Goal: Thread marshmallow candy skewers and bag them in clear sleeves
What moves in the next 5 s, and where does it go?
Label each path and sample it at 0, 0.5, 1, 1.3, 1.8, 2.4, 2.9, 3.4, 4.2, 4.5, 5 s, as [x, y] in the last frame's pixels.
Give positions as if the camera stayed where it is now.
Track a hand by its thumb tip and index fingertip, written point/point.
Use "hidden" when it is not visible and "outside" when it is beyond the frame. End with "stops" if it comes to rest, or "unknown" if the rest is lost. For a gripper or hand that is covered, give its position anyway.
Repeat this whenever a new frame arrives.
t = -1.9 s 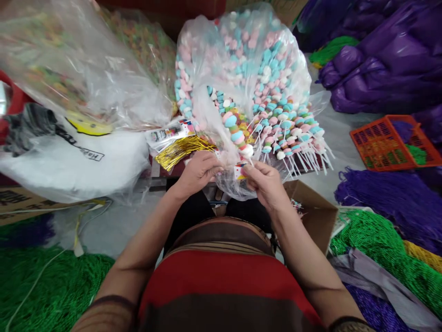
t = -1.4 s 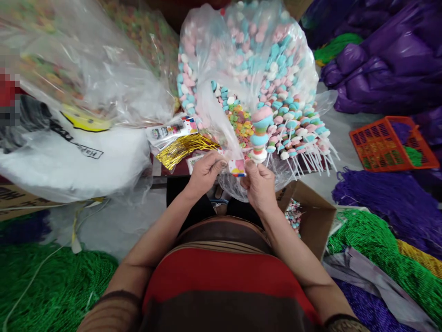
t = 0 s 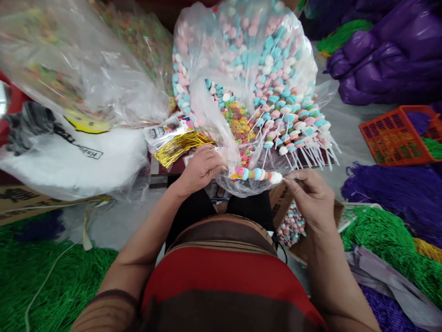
marshmallow candy skewer: [256, 174] [251, 173] [245, 174] [247, 170] [242, 150] [235, 155] [239, 159] [241, 166] [252, 164] [239, 169] [221, 145]
clear printed candy sleeve: [221, 171] [222, 167] [219, 172] [229, 164] [227, 113] [212, 110] [235, 123] [218, 133] [252, 142] [229, 147] [218, 138]
left hand: [225, 168]/[224, 170] [222, 165]/[218, 169] [233, 178]/[230, 173] [241, 169]/[240, 161] [208, 142]/[213, 122] [230, 121]/[226, 119] [252, 141]/[245, 146] [244, 121]/[235, 114] [295, 178]/[275, 156] [267, 136]/[246, 135] [251, 129]/[235, 141]
right hand: [283, 178]/[284, 180] [273, 181]/[270, 185] [267, 180]/[265, 181] [266, 183]/[263, 185] [259, 173]/[252, 179] [253, 178]/[246, 183] [246, 180]/[240, 179] [252, 183]/[247, 182] [260, 194]/[245, 194] [251, 194]/[236, 191] [238, 185]/[232, 194]

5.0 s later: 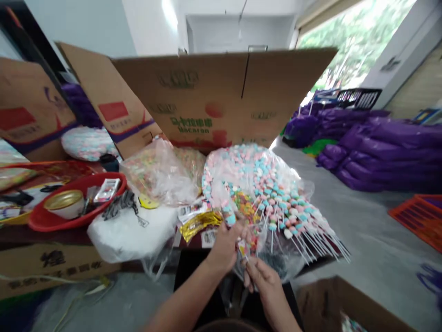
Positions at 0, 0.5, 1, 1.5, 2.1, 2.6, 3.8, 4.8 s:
marshmallow candy skewer: [231, 221] [246, 214] [264, 236] [267, 233] [252, 222] [278, 256] [191, 203] [194, 206]
clear printed candy sleeve: [229, 217] [245, 210] [263, 231] [268, 228] [253, 216] [278, 253] [191, 202] [193, 204]
right hand: [245, 258]/[243, 273] [250, 255]/[244, 261] [262, 274]/[253, 286] [256, 279]/[248, 287] [248, 267]/[242, 281] [284, 258]/[266, 236] [214, 224]/[212, 223] [221, 215]/[219, 218]

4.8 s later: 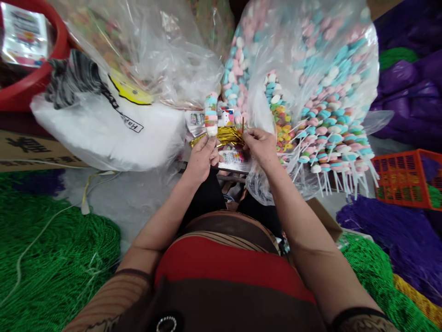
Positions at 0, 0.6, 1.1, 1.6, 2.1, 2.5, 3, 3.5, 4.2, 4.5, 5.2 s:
marshmallow candy skewer: [211, 114] [221, 106] [248, 112] [262, 117] [270, 123] [281, 134] [287, 142] [281, 128] [277, 127] [274, 125] [283, 156]
clear printed candy sleeve: [211, 111] [221, 103] [250, 108] [264, 113] [273, 119] [284, 130] [291, 138] [285, 124] [280, 124] [277, 122] [281, 163]
gold twist tie: [243, 127] [243, 134] [242, 136] [252, 143] [256, 144] [263, 154] [268, 160] [264, 147] [258, 145] [256, 145] hidden
left hand: [218, 131]/[217, 144] [228, 119]/[230, 124] [240, 133]/[239, 140] [253, 143]/[243, 151] [260, 139]/[254, 151] [265, 135]/[255, 163] [269, 152]/[262, 172] [265, 139]/[265, 158] [254, 146]/[256, 145] [252, 149]/[252, 141] [296, 153]/[277, 187]
right hand: [244, 134]/[240, 138] [243, 139]/[240, 142] [246, 140]/[244, 143] [251, 144]/[253, 149] [258, 146]/[258, 152] [263, 152]/[262, 159] [268, 158]/[262, 160] [269, 145]/[262, 151] [266, 145]/[260, 151] [261, 146]/[259, 153] [290, 145]/[285, 151]

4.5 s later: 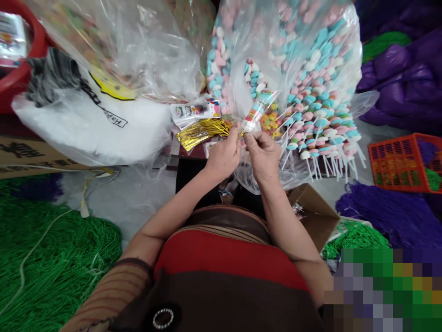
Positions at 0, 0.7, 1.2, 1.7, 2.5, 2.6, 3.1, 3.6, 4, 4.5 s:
marshmallow candy skewer: [257, 113] [260, 138] [255, 138] [301, 199] hidden hidden hidden hidden hidden hidden
clear printed candy sleeve: [260, 109] [259, 145] [253, 142] [301, 196] hidden hidden hidden hidden hidden hidden
clear printed candy sleeve: [221, 149] [221, 149] [221, 149] [221, 149] [230, 138] [231, 137] [263, 150] [264, 158] [264, 155] [260, 150]
left hand: [238, 138]/[239, 131] [265, 130]/[258, 170] [258, 122]/[253, 162] [270, 199]/[286, 207] [225, 133]/[225, 136] [227, 131]/[226, 134] [260, 155]/[253, 148] [264, 154]/[249, 157] [257, 158]/[243, 164] [251, 138]/[239, 150]
right hand: [245, 133]/[245, 141] [268, 128]/[264, 135] [260, 142]/[259, 148] [313, 182]/[306, 182] [340, 190]/[339, 187] [332, 181]/[330, 176] [270, 148]/[268, 150] [269, 156]/[266, 159] [268, 157]/[265, 161] [290, 128]/[280, 140]

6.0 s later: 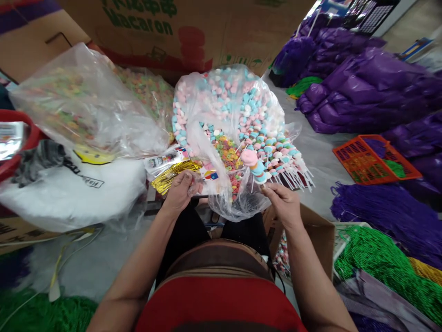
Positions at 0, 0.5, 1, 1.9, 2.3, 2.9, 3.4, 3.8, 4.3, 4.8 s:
clear printed candy sleeve: [204, 177] [199, 188] [205, 191] [208, 194] [206, 195] [212, 198] [212, 198] [209, 200] [211, 204] [212, 200]
marshmallow candy skewer: [255, 166] [243, 185] [242, 194] [247, 191] [243, 196] [247, 198] [245, 196] [243, 199] [232, 204] [229, 206]
left hand: [193, 173]/[195, 181] [185, 183]/[189, 192] [194, 187]/[199, 192] [197, 190]/[201, 194] [191, 190]/[197, 195] [201, 193]/[204, 197] [204, 192]/[205, 199] [202, 192]/[203, 198] [212, 197]/[209, 201] [217, 206]/[215, 201]
right hand: [262, 188]/[260, 190] [262, 197]/[260, 199] [266, 197]/[264, 198] [275, 197]/[273, 198] [272, 201]/[270, 202] [275, 203]/[273, 203] [273, 204]/[271, 205] [275, 204]/[273, 206] [266, 204]/[265, 205] [260, 206]/[256, 213]

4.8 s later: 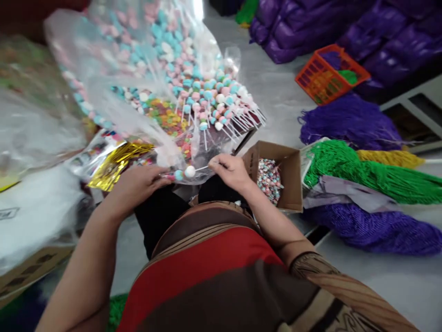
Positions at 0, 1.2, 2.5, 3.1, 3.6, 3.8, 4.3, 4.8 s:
clear printed candy sleeve: [166, 176] [87, 79] [107, 140] [139, 168] [133, 140] [144, 138] [118, 157] [122, 140]
marshmallow candy skewer: [179, 174] [162, 138] [156, 158] [163, 186] [158, 159] [166, 145] [129, 166] [127, 144]
left hand: [172, 180]/[172, 176] [152, 185]/[156, 177] unknown
right hand: [208, 161]/[211, 169] [187, 171]/[184, 177] [181, 184]/[185, 193] [200, 203]/[197, 209] [201, 196]/[196, 195] [198, 197]/[192, 199] [173, 198]/[176, 198] [169, 182]/[174, 187]

